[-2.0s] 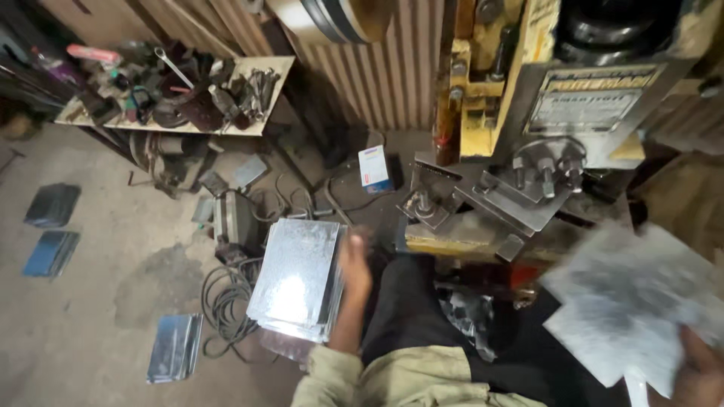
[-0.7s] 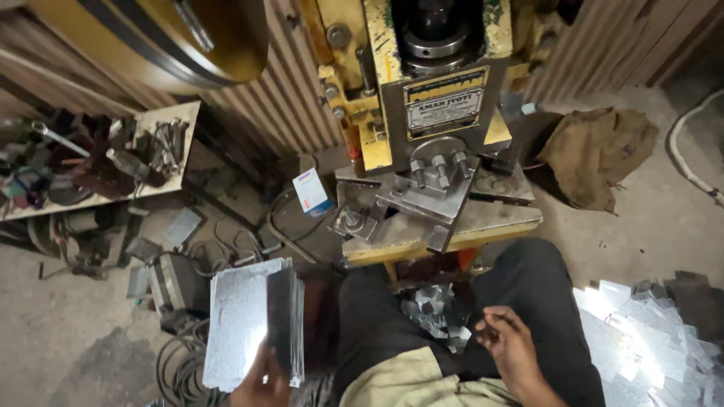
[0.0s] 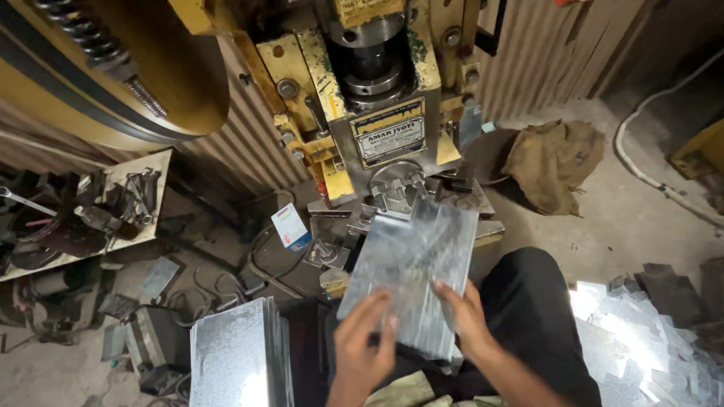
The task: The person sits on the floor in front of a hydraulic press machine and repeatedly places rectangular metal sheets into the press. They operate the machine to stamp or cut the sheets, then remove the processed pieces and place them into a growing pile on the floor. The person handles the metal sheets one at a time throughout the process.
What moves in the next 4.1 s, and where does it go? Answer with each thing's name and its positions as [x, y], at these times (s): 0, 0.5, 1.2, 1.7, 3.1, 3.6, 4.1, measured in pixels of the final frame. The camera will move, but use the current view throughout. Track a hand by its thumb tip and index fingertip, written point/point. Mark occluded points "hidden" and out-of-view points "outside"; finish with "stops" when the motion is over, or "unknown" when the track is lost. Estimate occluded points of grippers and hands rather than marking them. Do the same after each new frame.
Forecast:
galvanized metal sheet: [409, 278] [409, 269] [408, 298] [417, 303] [412, 256] [416, 287] [407, 288]
left hand: [395, 313]/[389, 291] [400, 302]/[413, 278] [393, 336]/[410, 310] [414, 347]/[398, 318] [428, 370]/[416, 302] [397, 329]/[405, 302] [404, 334]/[397, 309]
right hand: [440, 286]/[437, 279] [439, 268]/[436, 263] [478, 275]/[446, 271] [458, 314]/[461, 296] [439, 258]/[439, 245] [476, 280]/[449, 275] [447, 287]/[444, 276]

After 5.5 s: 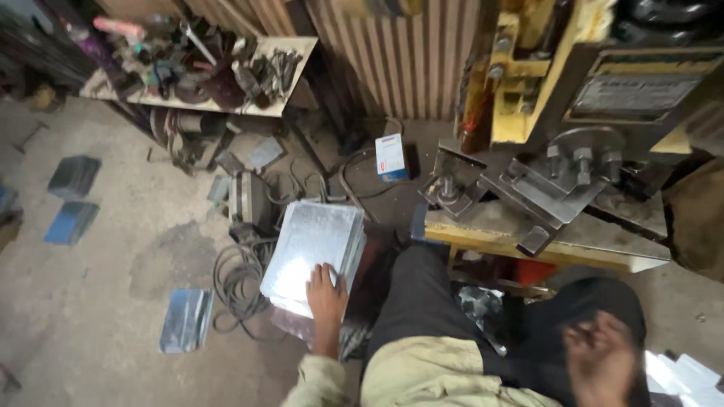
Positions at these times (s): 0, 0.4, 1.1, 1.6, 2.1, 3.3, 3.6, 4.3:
galvanized metal sheet: [309, 254] [308, 243] [402, 242] [573, 305] [592, 289] [537, 273] [553, 260] [543, 300]
left hand: [344, 277]/[326, 262] [349, 238]/[327, 219] [409, 236]/[412, 220] [498, 261]/[500, 246] [529, 292]/[535, 260] [486, 289]/[485, 263] [509, 286]/[499, 257] [487, 336]/[501, 314]
right hand: [605, 320]/[606, 319] [472, 319]/[469, 315] [523, 297]/[519, 291] [559, 324]/[563, 307] [557, 311]/[559, 294] [541, 312]/[541, 293] [567, 280]/[564, 265] [565, 313]/[597, 295]

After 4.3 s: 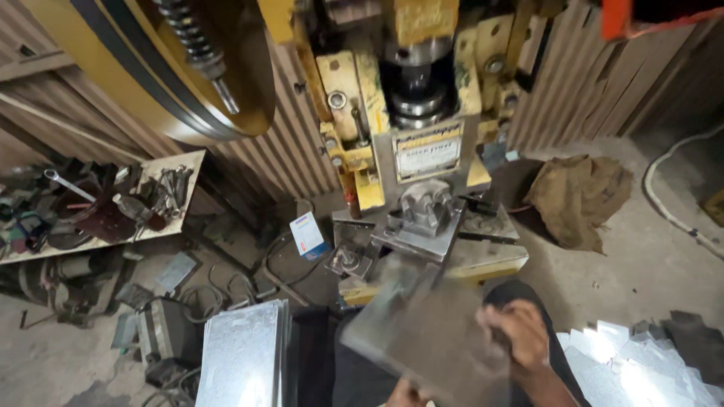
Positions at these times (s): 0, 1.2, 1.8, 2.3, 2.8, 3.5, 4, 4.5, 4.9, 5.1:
galvanized metal sheet: [430, 333] [470, 332] [441, 301] [445, 282] [545, 299] hidden hidden hidden hidden hidden
galvanized metal sheet: [241, 362] [241, 362] [241, 362] [241, 362] [241, 362] [234, 370] [464, 329] [456, 275] [446, 291] [437, 322]
left hand: [426, 385]/[434, 357] [435, 387]/[440, 364] [430, 348]/[421, 326] [425, 312]/[418, 298] [303, 313]/[291, 307] [281, 402]/[274, 386] [415, 302]/[403, 275] [435, 347]/[449, 300] [419, 332]/[439, 309] [408, 358]/[405, 334]
right hand: [479, 331]/[489, 305] [486, 343]/[464, 336] [485, 319]/[478, 306] [481, 288]/[475, 280] [582, 319]/[582, 318] [494, 346]/[489, 343] [493, 359]/[494, 340] [472, 288]/[469, 278] [502, 292]/[462, 291] [460, 346]/[460, 334]

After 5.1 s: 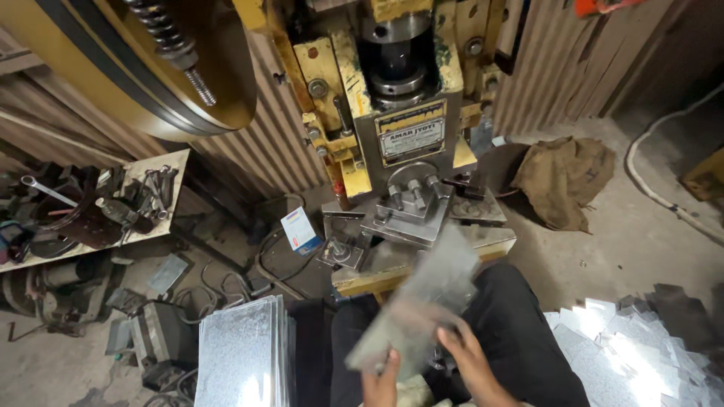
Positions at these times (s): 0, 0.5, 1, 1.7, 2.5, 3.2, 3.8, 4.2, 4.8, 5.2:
galvanized metal sheet: [416, 305] [418, 273] [421, 301] [425, 256] [434, 309] [429, 262] [457, 272] [608, 312] hidden hidden
galvanized metal sheet: [236, 358] [236, 358] [236, 358] [236, 358] [236, 358] [236, 358] [236, 358] [232, 382] [294, 355] [441, 318]
left hand: [397, 343]/[393, 320] [421, 306]/[407, 284] [423, 320]/[420, 301] [438, 379]/[436, 315] [409, 359]/[412, 337] [419, 296]/[412, 281] [358, 294]/[374, 287] [285, 361]/[247, 355] [261, 388]/[254, 380] [397, 297]/[385, 274]
right hand: [449, 328]/[449, 316] [465, 267]/[459, 258] [489, 284]/[487, 255] [456, 272]/[453, 261] [463, 329]/[473, 305] [464, 260]/[466, 246] [493, 267]/[492, 260] [586, 321]/[589, 312] [480, 333]/[474, 320] [467, 347]/[463, 331]

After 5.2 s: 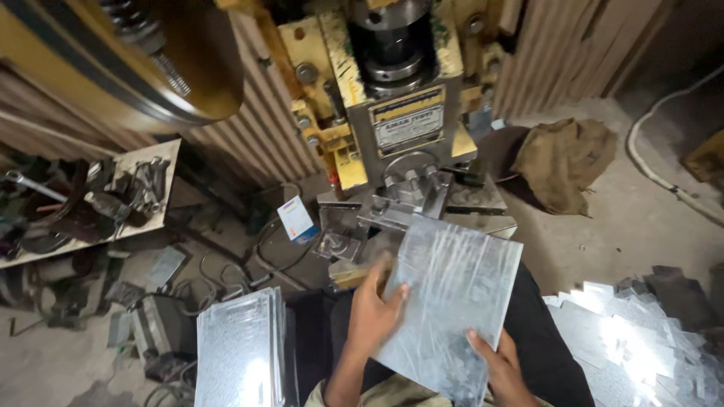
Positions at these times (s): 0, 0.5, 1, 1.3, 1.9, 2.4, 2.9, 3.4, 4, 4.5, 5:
galvanized metal sheet: [448, 308] [437, 253] [435, 277] [434, 288] [424, 260] [452, 294] [444, 242] [439, 244] [443, 292] [431, 250] [460, 262]
left hand: [402, 283]/[390, 260] [429, 328]/[439, 278] [411, 315]/[434, 294] [426, 341]/[414, 318] [424, 283]/[404, 267] [423, 372]/[436, 341] [456, 370]/[444, 307] [419, 295]/[439, 271] [434, 350]/[427, 331] [420, 283]/[407, 268] [342, 289]/[356, 275]
right hand: [472, 333]/[467, 317] [464, 262]/[455, 258] [491, 275]/[462, 272] [468, 322]/[470, 305] [490, 255]/[479, 244] [484, 322]/[488, 299] [469, 250]/[466, 240] [486, 244]/[462, 240] [475, 333]/[470, 326] [466, 257]/[452, 254] [509, 267]/[501, 265]

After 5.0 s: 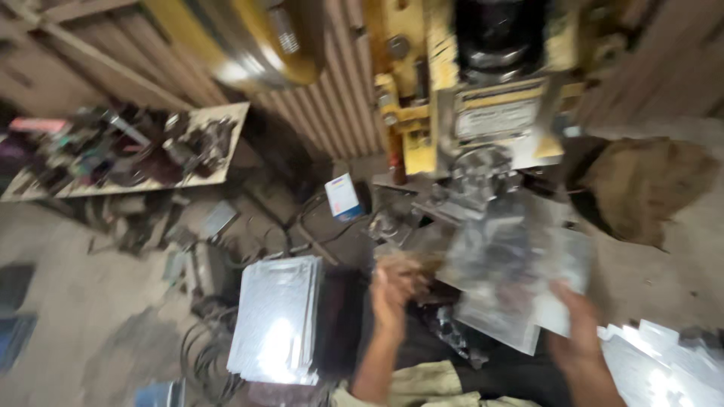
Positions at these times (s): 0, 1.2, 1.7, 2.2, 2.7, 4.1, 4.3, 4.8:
galvanized metal sheet: [273, 319] [479, 308] [520, 258] [511, 260] [487, 291] [519, 273] [527, 252] [505, 251]
left hand: [380, 273]/[395, 262] [410, 293]/[409, 278] [470, 330]/[479, 285] [461, 285]/[485, 264] [452, 333]/[443, 311] [480, 383]/[492, 327] [477, 335]/[495, 279] [455, 292]/[482, 273]
right hand: [561, 284]/[551, 280] [506, 347]/[512, 318] [512, 270]/[510, 259] [522, 266]/[512, 256] [503, 322]/[501, 306] [516, 285]/[524, 270] [513, 247]/[516, 235] [541, 256]/[509, 248]

